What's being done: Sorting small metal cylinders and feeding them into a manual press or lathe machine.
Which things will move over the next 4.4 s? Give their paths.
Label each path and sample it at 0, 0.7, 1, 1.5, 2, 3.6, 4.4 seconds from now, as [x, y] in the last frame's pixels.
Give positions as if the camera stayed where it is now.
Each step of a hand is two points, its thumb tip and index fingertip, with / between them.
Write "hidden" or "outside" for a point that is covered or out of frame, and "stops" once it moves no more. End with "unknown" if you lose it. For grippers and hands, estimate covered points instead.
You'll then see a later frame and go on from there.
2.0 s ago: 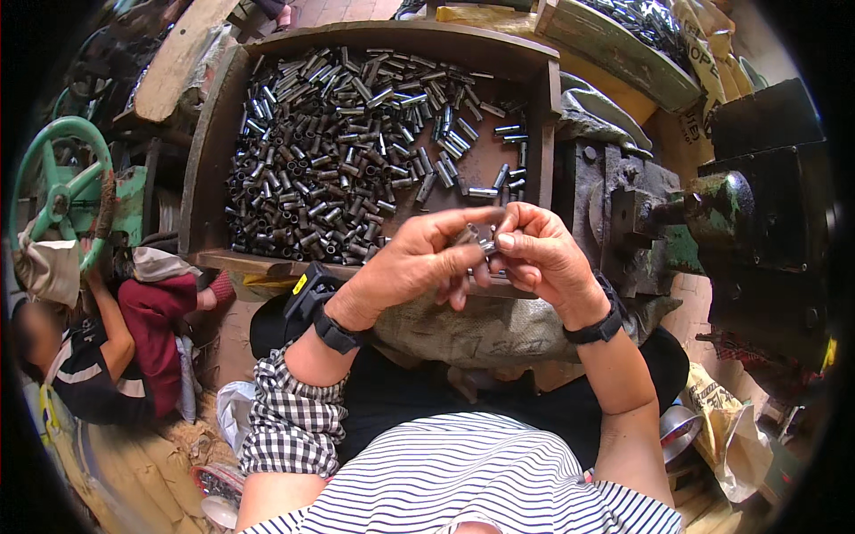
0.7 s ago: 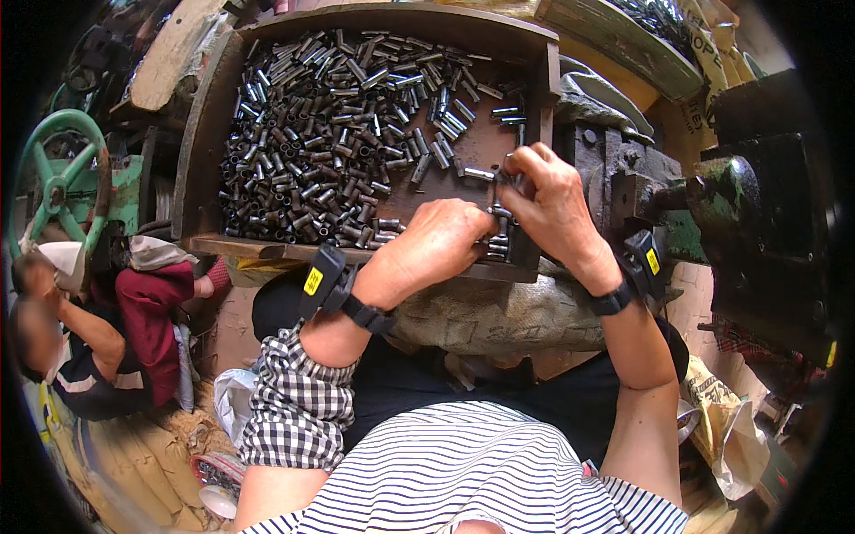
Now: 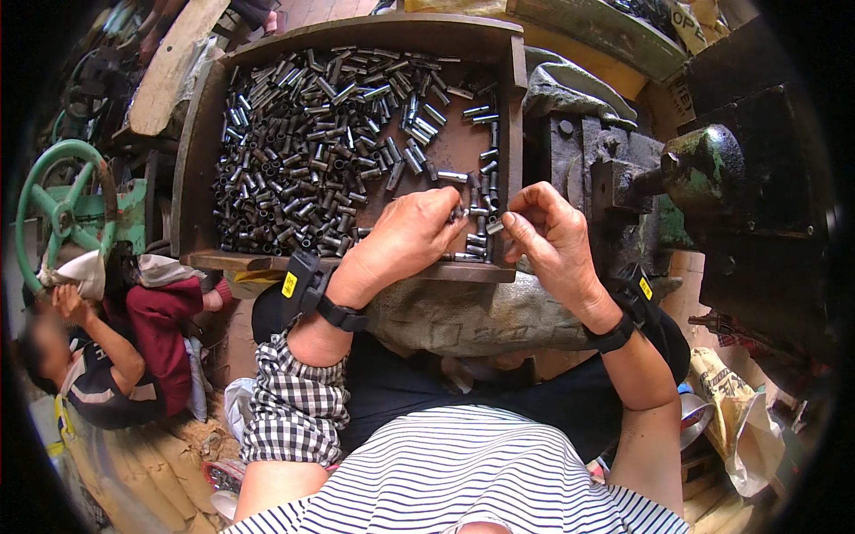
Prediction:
handful of small metal cylinders: [457, 214] [450, 198] [447, 194] [446, 199] [447, 198] [569, 167] [587, 179]
shiny metal cylinder: [496, 227] [496, 212] [492, 210] [495, 212] [487, 211] [594, 184] [603, 191]
left hand: [460, 221]/[451, 212] [475, 211]/[481, 201] [472, 203]/[477, 197] [477, 206]/[479, 208] [475, 203]/[480, 202] [594, 184]/[588, 184] [598, 190]/[601, 181]

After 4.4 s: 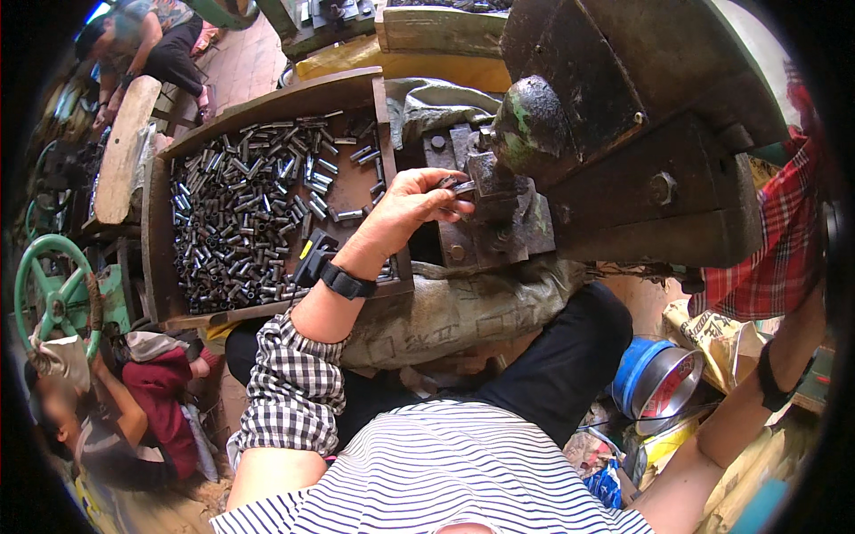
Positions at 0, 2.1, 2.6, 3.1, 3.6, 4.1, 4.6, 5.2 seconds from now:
green press handwheel with plaid cloth: [782, 147] hidden [751, 121] hidden hidden hidden hidden hidden
left hand: [456, 190]/[465, 179] [468, 190]/[473, 183] [464, 191]/[461, 186] [308, 274]/[305, 259] [348, 270]/[350, 262] [363, 264]/[357, 252] [332, 239]/[342, 234] [332, 233]/[345, 229]

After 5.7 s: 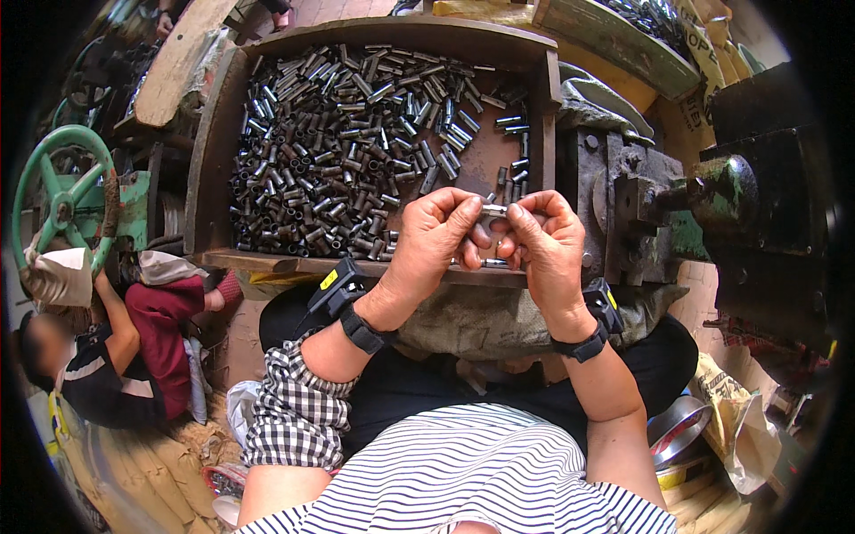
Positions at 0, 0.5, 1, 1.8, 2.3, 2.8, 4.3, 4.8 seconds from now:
handful of small metal cylinders: [494, 211] [483, 229] [343, 170] hidden hidden hidden [481, 211] [472, 204]
left hand: [475, 201]/[484, 207] [493, 261]/[497, 205] [340, 176]/[347, 164] [417, 209]/[409, 195] [408, 202]/[397, 195] [411, 204]/[396, 197] [500, 222]/[504, 221] [492, 211]/[499, 211]
right hand: [516, 207]/[521, 209] [499, 235]/[502, 230] [369, 172]/[355, 131] [522, 183]/[520, 176] [486, 177]/[491, 173] [480, 192]/[483, 170] [521, 240]/[527, 226] [545, 211]/[538, 207]

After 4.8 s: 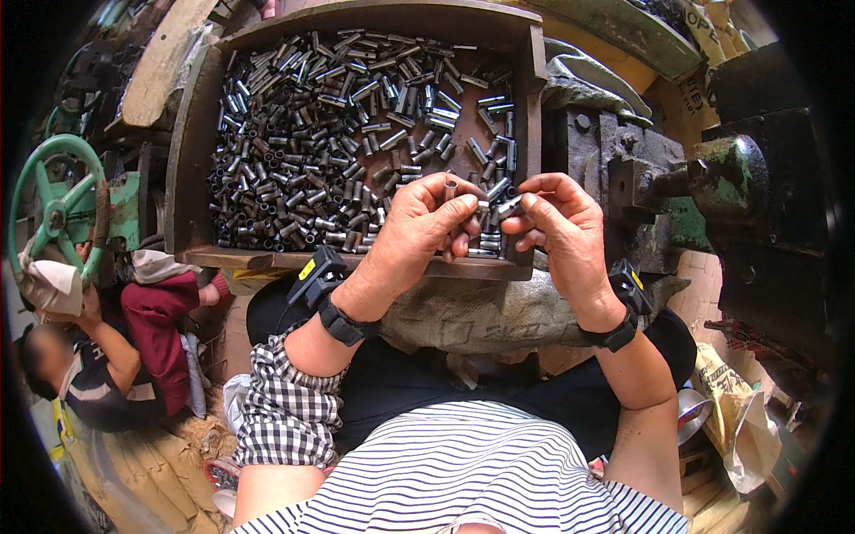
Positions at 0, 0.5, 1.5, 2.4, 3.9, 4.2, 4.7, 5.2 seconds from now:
handful of small metal cylinders: [450, 191] [449, 190] [473, 232] [397, 166] [454, 186] [454, 184] [452, 191] [468, 210]
shiny metal cylinder: [509, 206] [493, 205] [501, 245] hidden hidden hidden hidden hidden
left hand: [471, 199]/[481, 198] [469, 194]/[472, 193] [496, 250]/[498, 240] [416, 180]/[420, 166] [468, 197]/[479, 194] [475, 194]/[479, 192] [477, 191]/[478, 196] [497, 220]/[492, 218]
right hand: [530, 197]/[524, 193] [522, 201]/[518, 200] [519, 230]/[523, 229] [486, 162]/[488, 148] [526, 208]/[524, 199] [526, 208]/[528, 194] [519, 213]/[525, 202] [520, 220]/[523, 207]

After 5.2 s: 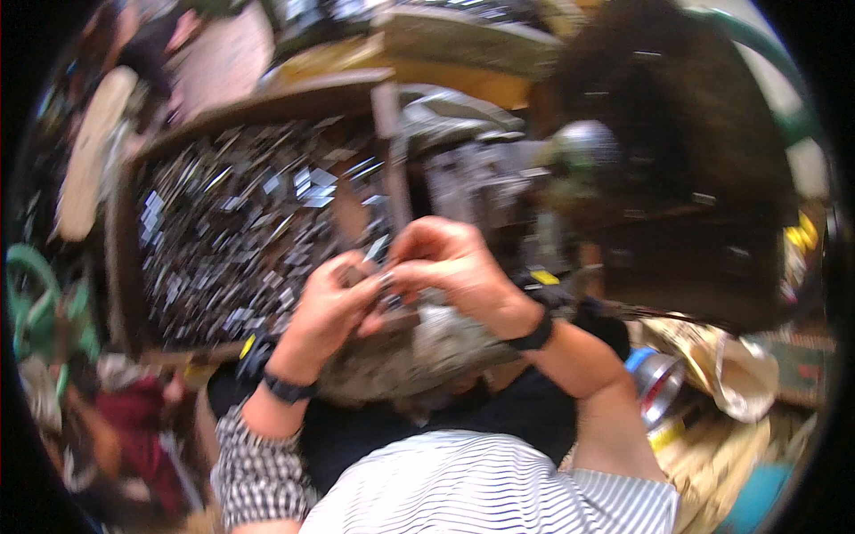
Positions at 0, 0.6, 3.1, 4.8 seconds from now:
handful of small metal cylinders: [353, 275] [349, 256] [465, 202] [484, 209]
shiny metal cylinder: [385, 279] [375, 258] [483, 208] hidden
green press handwheel with plaid cloth: [768, 113] [768, 113] hidden [790, 202]
left hand: [377, 278]/[377, 275] [360, 261]/[359, 253] [476, 212]/[476, 198] [478, 206]/[477, 200]
right hand: [397, 273]/[398, 260] [557, 391]/[585, 349] unknown

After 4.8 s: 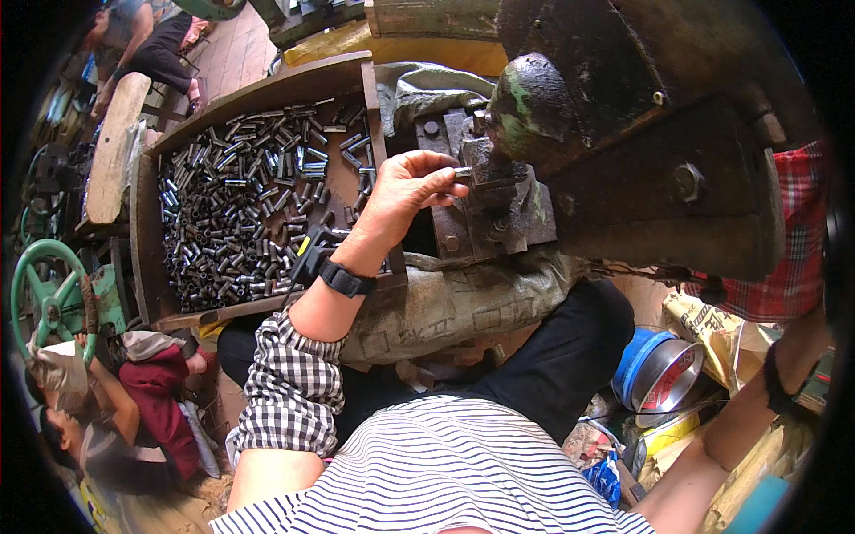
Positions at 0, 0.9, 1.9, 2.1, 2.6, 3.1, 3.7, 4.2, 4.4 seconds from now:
shiny metal cylinder: hidden hidden [354, 229] [367, 239] [367, 234] [365, 239] [367, 234] [373, 237] [378, 245]
left hand: [454, 170]/[457, 165] [311, 239]/[310, 226] [315, 244]/[311, 241] [317, 246]/[313, 243] [322, 241]/[312, 236] [336, 232]/[353, 227] [345, 232]/[357, 224] [353, 238]/[365, 228] [361, 246]/[370, 236]

